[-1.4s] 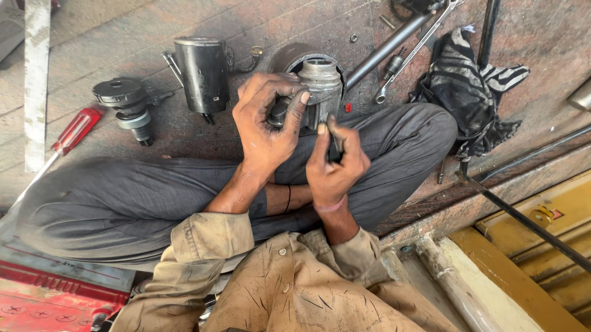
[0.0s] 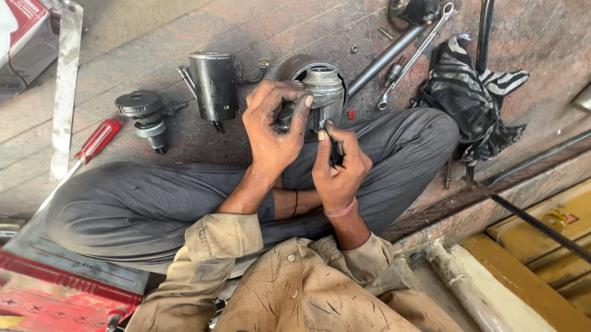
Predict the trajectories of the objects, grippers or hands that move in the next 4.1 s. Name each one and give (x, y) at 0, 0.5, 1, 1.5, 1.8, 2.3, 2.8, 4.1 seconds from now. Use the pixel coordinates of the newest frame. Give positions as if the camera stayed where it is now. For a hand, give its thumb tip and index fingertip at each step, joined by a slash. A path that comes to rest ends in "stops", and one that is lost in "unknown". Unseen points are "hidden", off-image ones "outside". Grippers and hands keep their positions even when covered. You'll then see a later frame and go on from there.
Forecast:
small dark scraper blade: (331, 140) (331, 143) (329, 131) (331, 142) (335, 143) (332, 138) (330, 131) (337, 151)
left hand: (310, 101)/(303, 97) (309, 99)/(302, 97) (307, 97)/(299, 96) (306, 98)/(301, 95) (307, 98)/(301, 96) (307, 98)/(300, 96) (307, 97)/(298, 97) (322, 109)/(305, 101)
right hand: (324, 128)/(329, 124) (324, 136)/(329, 133) (321, 128)/(330, 130) (320, 128)/(331, 132) (320, 130)/(330, 131) (320, 127)/(329, 132) (322, 126)/(330, 126) (331, 146)/(337, 144)

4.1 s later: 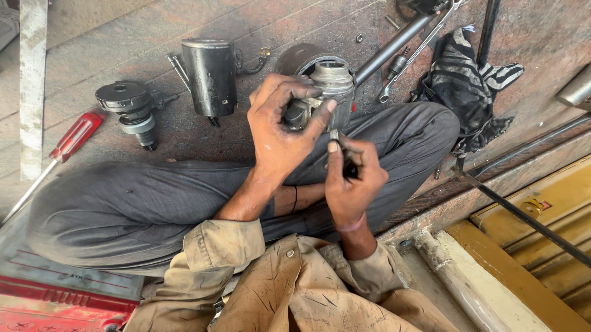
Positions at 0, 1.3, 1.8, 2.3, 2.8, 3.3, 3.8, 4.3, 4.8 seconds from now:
small dark scraper blade: (341, 148) (339, 143) (350, 135) (346, 125) (347, 141) (341, 134) (342, 130) (343, 142) (354, 141)
left hand: (329, 106)/(311, 98) (327, 105)/(308, 104) (326, 102)/(306, 101) (321, 100)/(305, 97) (319, 98)/(300, 97) (319, 100)/(299, 97) (323, 100)/(300, 98) (327, 104)/(301, 99) (325, 107)/(315, 95)
right hand: (335, 143)/(341, 142) (334, 125)/(336, 131) (342, 129)/(347, 124) (336, 120)/(342, 119) (339, 126)/(344, 125) (333, 123)/(339, 122) (335, 122)/(341, 121) (334, 126)/(339, 125) (345, 132)/(349, 128)

